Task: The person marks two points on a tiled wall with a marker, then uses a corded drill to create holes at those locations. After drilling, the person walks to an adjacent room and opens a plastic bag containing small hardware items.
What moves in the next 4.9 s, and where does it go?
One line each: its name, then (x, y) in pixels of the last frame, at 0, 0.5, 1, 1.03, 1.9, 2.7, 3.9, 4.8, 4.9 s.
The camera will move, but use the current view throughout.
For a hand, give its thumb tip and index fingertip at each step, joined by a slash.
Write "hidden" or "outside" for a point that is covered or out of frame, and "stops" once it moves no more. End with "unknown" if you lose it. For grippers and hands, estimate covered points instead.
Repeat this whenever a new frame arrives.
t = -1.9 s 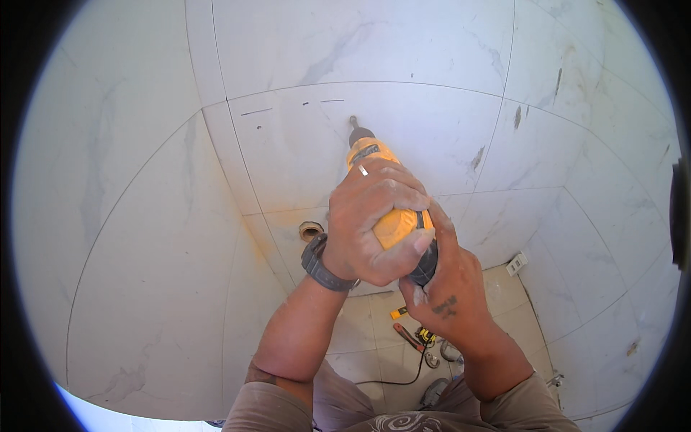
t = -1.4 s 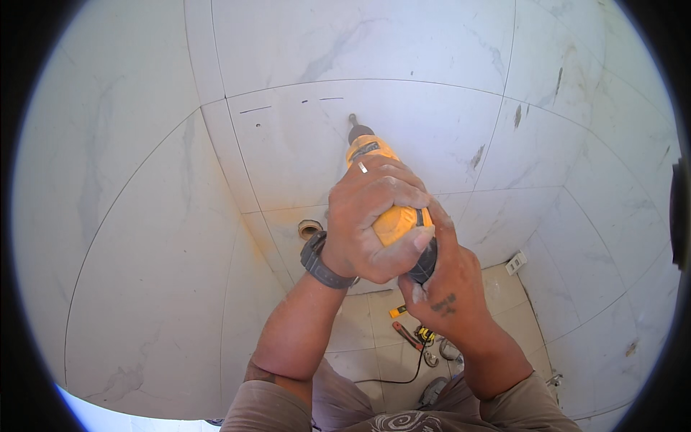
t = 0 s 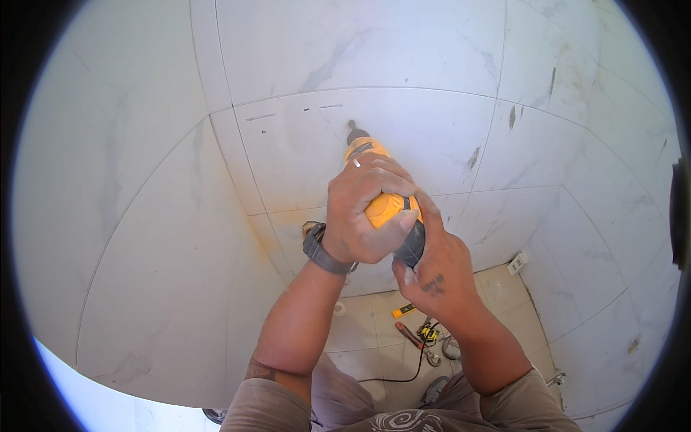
yellow corded drill: (383, 198) (382, 193) (370, 192) (370, 192) (370, 213) (335, 224) (334, 222) stops
left hand: (407, 215)/(403, 195) (404, 210)/(398, 188) (336, 161)/(381, 162) (335, 160)/(381, 161) (335, 179)/(381, 181) (305, 197)/(336, 191) (287, 185)/(341, 179) (299, 184)/(335, 181) (297, 183)/(335, 182)
right hand: (401, 261)/(421, 191) (400, 259)/(414, 188) (391, 261)/(411, 189) (390, 262)/(410, 190) (388, 292)/(415, 213) (359, 288)/(374, 217) (343, 294)/(375, 217) (334, 288)/(368, 215) (333, 288)/(367, 215)

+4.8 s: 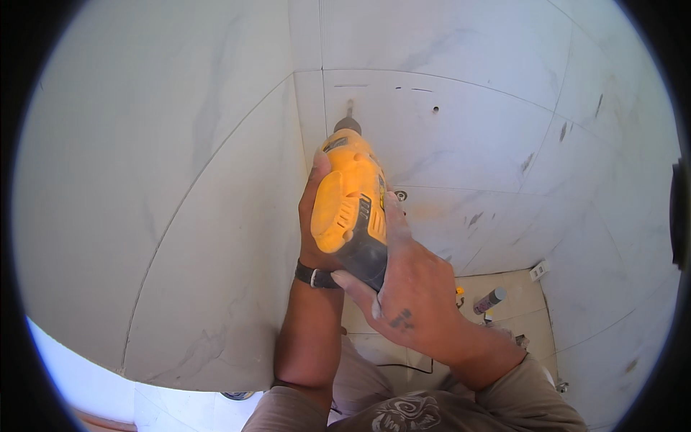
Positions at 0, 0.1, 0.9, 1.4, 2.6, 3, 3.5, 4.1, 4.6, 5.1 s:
left hand: (318, 155)/(362, 156) (316, 155)/(362, 156) (297, 158)/(355, 152) (312, 158)/(359, 161) (299, 160)/(359, 157) (309, 160)/(361, 164) (309, 161)/(358, 163) (302, 161)/(360, 162) (307, 162)/(357, 160) (298, 162)/(355, 158)

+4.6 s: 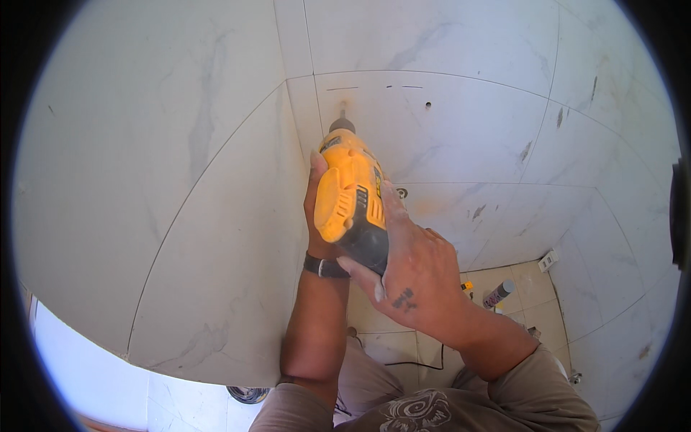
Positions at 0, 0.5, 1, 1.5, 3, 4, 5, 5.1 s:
left hand: (310, 156)/(359, 152) (302, 157)/(357, 151) (296, 158)/(354, 149) (296, 159)/(353, 150) (303, 154)/(351, 151) (310, 151)/(350, 150) stops
right hand: (351, 267)/(393, 186) (351, 268)/(391, 187) (352, 265)/(390, 184) (350, 265)/(390, 184) (342, 265)/(387, 185) stops

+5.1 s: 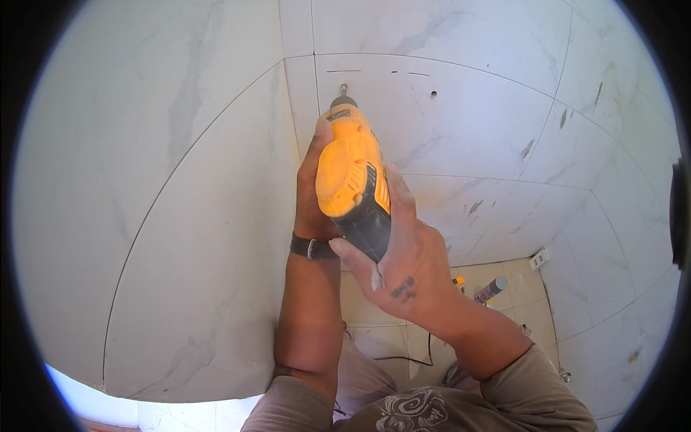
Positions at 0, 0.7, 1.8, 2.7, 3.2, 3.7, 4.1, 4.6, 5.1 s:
yellow corded drill: (353, 173) (352, 170) (344, 171) (339, 168) (339, 167) (338, 167) (337, 168) (338, 165) (336, 160)
left hand: (317, 122)/(360, 128) (316, 119)/(357, 122) (309, 121)/(350, 123) (287, 121)/(346, 126) (289, 121)/(347, 127) (286, 121)/(346, 129) (286, 120)/(346, 129) (288, 119)/(347, 128) (292, 115)/(351, 124)
right hand: (343, 249)/(393, 171) (343, 245)/(393, 167) (333, 246)/(389, 166) (333, 244)/(388, 163) (333, 247)/(385, 165) (333, 245)/(385, 163) (331, 244)/(384, 164) (333, 237)/(386, 158) (328, 232)/(385, 154)

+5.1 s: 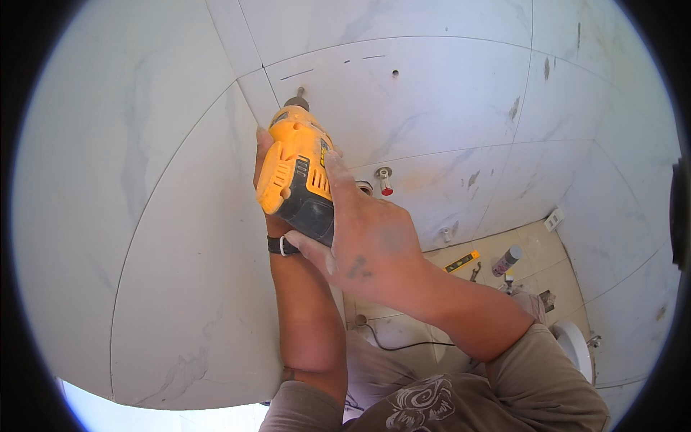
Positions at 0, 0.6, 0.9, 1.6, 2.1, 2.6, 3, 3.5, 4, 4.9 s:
yellow corded drill: (297, 170) (295, 166) (294, 165) (286, 170) (356, 261) (433, 302) (429, 319) (424, 319) (425, 307) (425, 307)
left hand: (250, 135)/(311, 128) (256, 128)/(315, 125) (251, 131)/(311, 129) (247, 139)/(308, 140) (298, 234)/(348, 214) (426, 281)/(422, 286) (426, 302)/(408, 316) (414, 303)/(397, 320) (446, 334)/(425, 335) unknown
right hand: (299, 242)/(340, 153) (300, 234)/(339, 148) (301, 233)/(338, 154) (285, 247)/(328, 172) (377, 338)/(404, 248) (495, 288)/(501, 266) (487, 306)/(493, 299) (492, 311)/(500, 310) (482, 335)/(485, 337) (559, 280)/(561, 278)

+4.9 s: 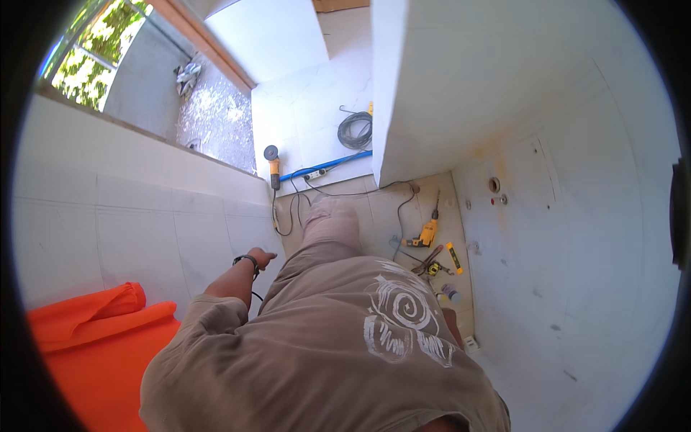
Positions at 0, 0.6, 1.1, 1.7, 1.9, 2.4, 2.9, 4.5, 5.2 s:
left hand: (277, 256)/(266, 261) (259, 191)/(251, 194) (232, 142)/(233, 152) (258, 72)/(249, 82) (298, 36)/(294, 43) outside (421, 8)/(409, 8) (595, 80)/(591, 79) (611, 103)/(607, 99)
right hand: (433, 312)/(434, 314) (356, 159)/(365, 156) (360, 123)/(365, 128) (367, 70)/(369, 74) (387, 58)/(388, 62) (401, 82)/(403, 86) (496, 82)/(499, 86) (610, 126)/(608, 128) (653, 148)/(652, 149)

